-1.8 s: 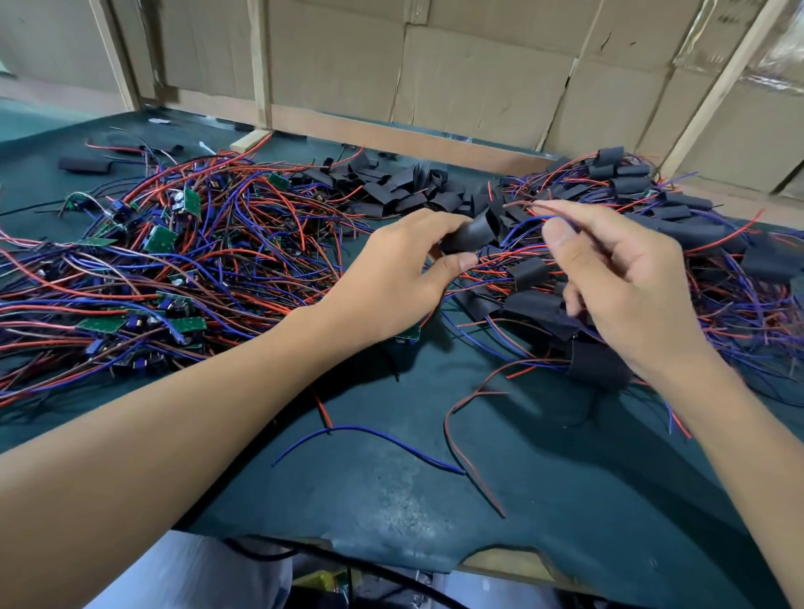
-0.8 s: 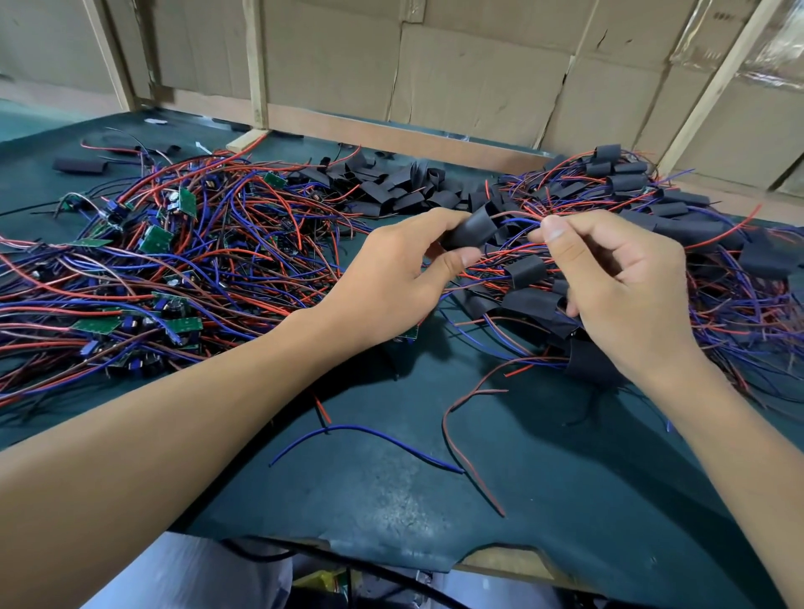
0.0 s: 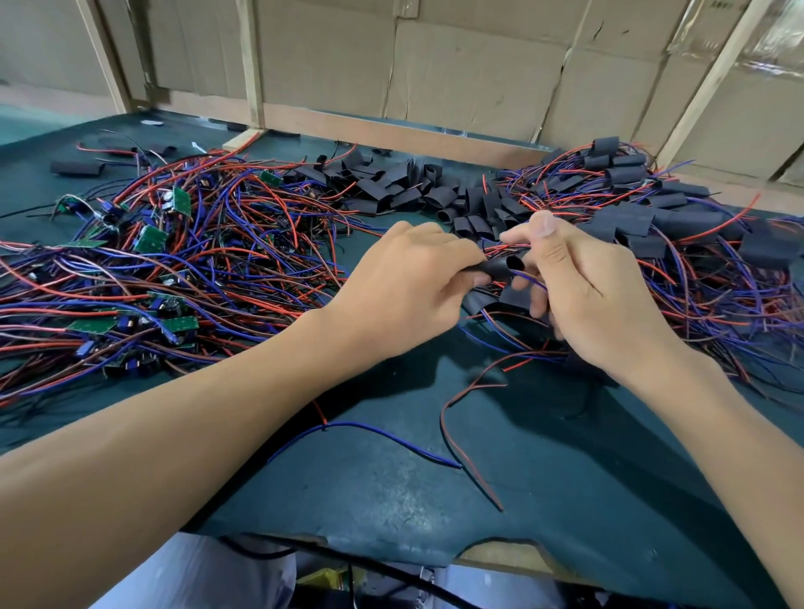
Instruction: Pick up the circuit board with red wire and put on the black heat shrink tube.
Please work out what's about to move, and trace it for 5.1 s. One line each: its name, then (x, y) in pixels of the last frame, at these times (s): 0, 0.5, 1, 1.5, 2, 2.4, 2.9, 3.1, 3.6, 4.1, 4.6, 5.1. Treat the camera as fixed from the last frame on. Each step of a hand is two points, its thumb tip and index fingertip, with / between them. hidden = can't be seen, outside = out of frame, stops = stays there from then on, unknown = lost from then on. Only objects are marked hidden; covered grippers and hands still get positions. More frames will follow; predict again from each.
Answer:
small green circuit board with wires: (553, 286) (535, 238) (533, 228) (526, 236) (518, 219) (516, 231) (522, 231) (519, 235) (516, 241) (526, 224) hidden hidden
black heat shrink tube: (499, 266) (427, 209) (474, 237) (492, 228) (489, 218) (488, 226) (482, 230) (479, 228) (494, 240) (525, 224) (574, 240) hidden
small green circuit board with wires: (403, 329) (403, 329) (403, 329) (403, 329) (403, 329) (403, 329) (403, 329) (403, 329) (403, 329) (403, 329) (399, 321) (411, 238)
left hand: (476, 270)/(463, 274) (430, 219)/(427, 228) (465, 255)/(467, 205) (470, 250)/(480, 196) (461, 236)/(481, 182) (459, 240)/(488, 197) (457, 243)/(485, 210) (457, 242)/(482, 209) (468, 254)/(497, 216) (482, 257)/(488, 207) (421, 341)/(449, 303) (452, 229)/(459, 192)
right hand: (549, 215)/(501, 239) (517, 248)/(540, 241) (533, 237)/(543, 217) (535, 242)/(523, 217) (535, 237)/(530, 216) (533, 244)/(526, 223) (545, 236)/(531, 221) (541, 238)/(532, 226) (529, 238)/(536, 231) (544, 232)/(551, 205) (600, 245)/(572, 200) (567, 255)/(522, 238)

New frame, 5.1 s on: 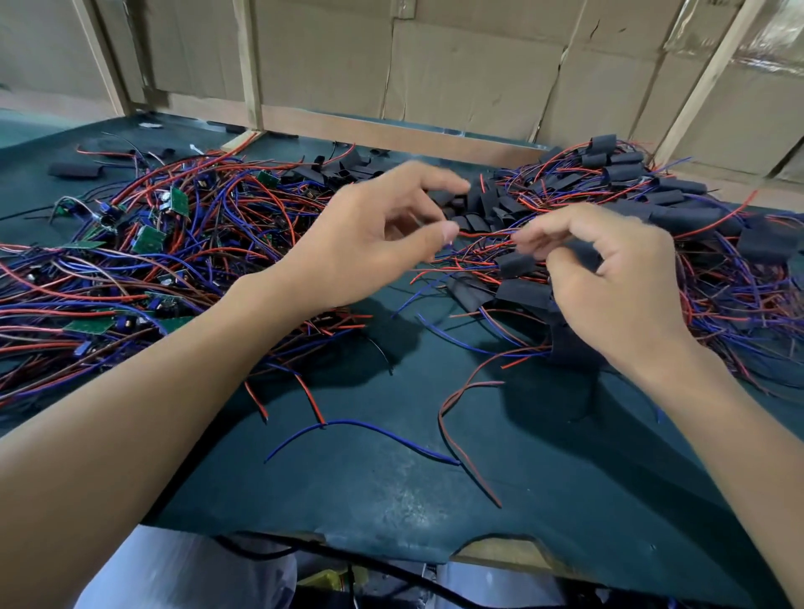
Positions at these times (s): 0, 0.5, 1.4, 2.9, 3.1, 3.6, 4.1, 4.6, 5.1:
small green circuit board with wires: (408, 236) (491, 244) (561, 225) (605, 260) (611, 266) (575, 288) (581, 280) (579, 283) (543, 285)
black heat shrink tube: hidden hidden hidden (447, 176) (460, 214) (444, 211) (443, 211) (461, 230) (438, 226)
left hand: (449, 227)/(456, 189) (507, 254)/(522, 167) (373, 143)/(384, 193) (454, 189)/(450, 168) (460, 236)/(457, 192) (446, 227)/(442, 178) (445, 226)/(446, 177) (462, 252)/(466, 205) (437, 226)/(440, 225)
right hand: (565, 252)/(519, 235) (508, 236)/(485, 240) (536, 228)/(533, 226) (584, 178)/(552, 192) (660, 137)/(574, 200) (516, 221)/(513, 272) (536, 224)/(564, 269) (535, 228)/(560, 273) (507, 250)/(496, 253)

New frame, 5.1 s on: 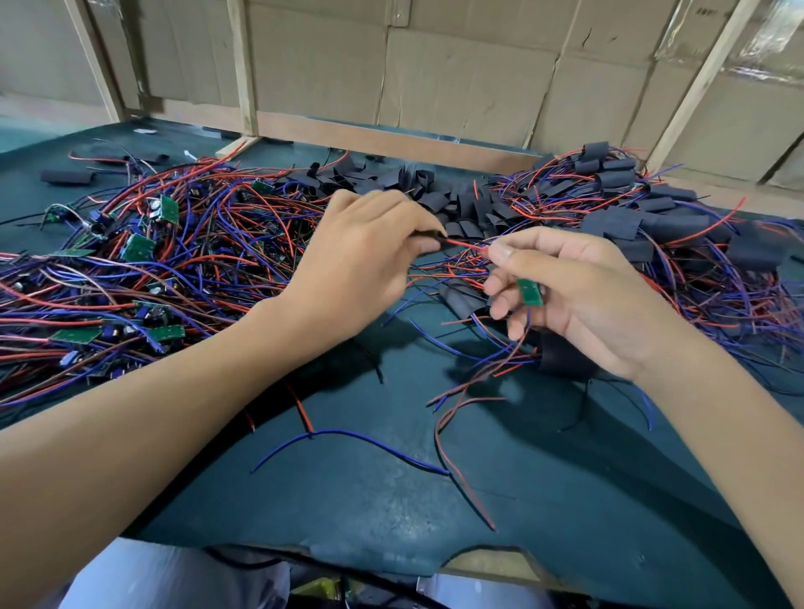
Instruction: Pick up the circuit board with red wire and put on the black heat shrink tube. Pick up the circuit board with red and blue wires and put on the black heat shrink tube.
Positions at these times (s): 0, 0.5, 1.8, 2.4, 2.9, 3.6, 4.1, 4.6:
small green circuit board with wires: (530, 293) (479, 227) (492, 259) hidden hidden hidden hidden hidden
black heat shrink tube: (427, 234) (427, 222) (490, 258) (529, 279) hidden hidden hidden hidden
small green circuit board with wires: hidden hidden hidden (352, 254) (409, 250) (472, 273) (508, 204) (504, 194)
left hand: (427, 233)/(430, 232) (427, 237)/(425, 195) (432, 253)/(442, 193) (362, 247)/(384, 235) (433, 237)/(449, 215) (434, 216)/(441, 229) (455, 247)/(458, 256) (443, 210)/(449, 233)
right hand: (495, 258)/(485, 260) (508, 247)/(498, 255) (514, 261)/(517, 267) (571, 260)/(539, 255) (486, 277)/(483, 266) (502, 238)/(496, 251) (540, 219)/(525, 205) (530, 234)/(507, 197)

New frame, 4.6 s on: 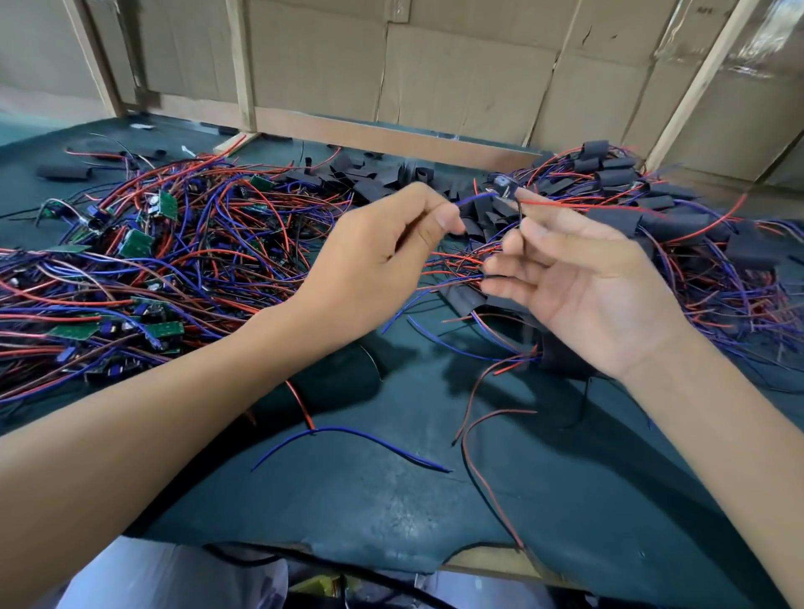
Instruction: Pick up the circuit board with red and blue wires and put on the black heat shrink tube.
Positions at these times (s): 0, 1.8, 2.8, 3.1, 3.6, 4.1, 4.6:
small green circuit board with wires: (505, 191) (557, 231) (612, 210) (611, 213) (603, 219) (620, 212) (571, 233)
black heat shrink tube: hidden hidden (428, 292) (423, 282) (417, 283) (415, 275) hidden
left hand: (444, 207)/(450, 229) (384, 188)/(386, 173) (464, 288)/(435, 289) (456, 271)/(422, 279) (439, 275)/(414, 268) (453, 262)/(417, 266) (435, 261)/(412, 270)
right hand: (531, 231)/(508, 194) (449, 273)/(461, 271) (489, 238)/(487, 237) (474, 248)/(476, 241) (474, 269)/(472, 267) (486, 265)/(480, 261) (446, 268)/(460, 228)

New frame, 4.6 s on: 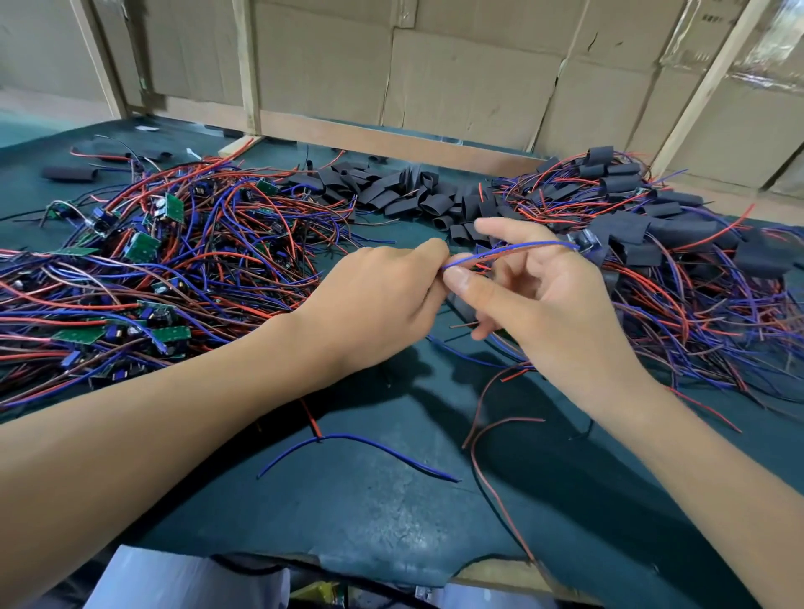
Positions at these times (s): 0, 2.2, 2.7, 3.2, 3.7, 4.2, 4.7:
small green circuit board with wires: (584, 241) (472, 245) hidden hidden hidden hidden hidden
black heat shrink tube: hidden (462, 262) (621, 224) stops
left hand: (445, 268)/(421, 276) (463, 285)/(478, 200) (357, 259)/(332, 231) (328, 259)/(354, 220) (386, 240)/(394, 246) (437, 267)/(436, 229) (418, 255)/(411, 257)
right hand: (456, 275)/(470, 234) (492, 240)/(496, 244) (767, 181)/(784, 199) (477, 301)/(512, 314) (472, 293)/(487, 280) (514, 256)/(505, 239) (591, 229)/(589, 196)

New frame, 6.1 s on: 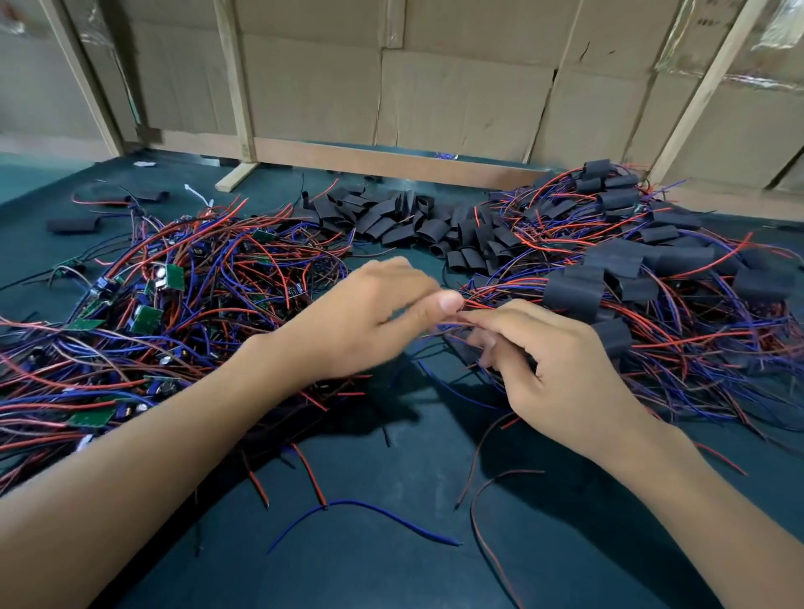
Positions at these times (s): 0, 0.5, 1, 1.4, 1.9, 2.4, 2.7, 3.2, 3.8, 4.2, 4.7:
small green circuit board with wires: (515, 345) (508, 378) (523, 367) (597, 318) (588, 325) (558, 343) (508, 328) (469, 328) (529, 282) (492, 297) (491, 304)
black heat shrink tube: hidden hidden (424, 213) (478, 284) (474, 298) (465, 321) (411, 278) (408, 254) (405, 255) (460, 290) (474, 302)
left hand: (454, 300)/(448, 320) (405, 249)/(407, 237) (420, 248)/(419, 222) (475, 310)/(494, 271) (471, 317)/(481, 276) (469, 327)/(483, 303) (409, 279)/(429, 266) (407, 260)/(410, 235) (404, 275)/(410, 228) (449, 305)/(459, 256) (457, 310)/(472, 270)
right hand: (500, 335)/(468, 315) (450, 366)/(459, 367) (460, 352)/(465, 356) (544, 275)/(540, 296) (537, 290)/(535, 312) (492, 321)/(497, 317) (501, 342)/(492, 311) (470, 351)/(472, 329) (535, 290)/(504, 256) (490, 315)/(508, 287) (504, 305)/(506, 296)

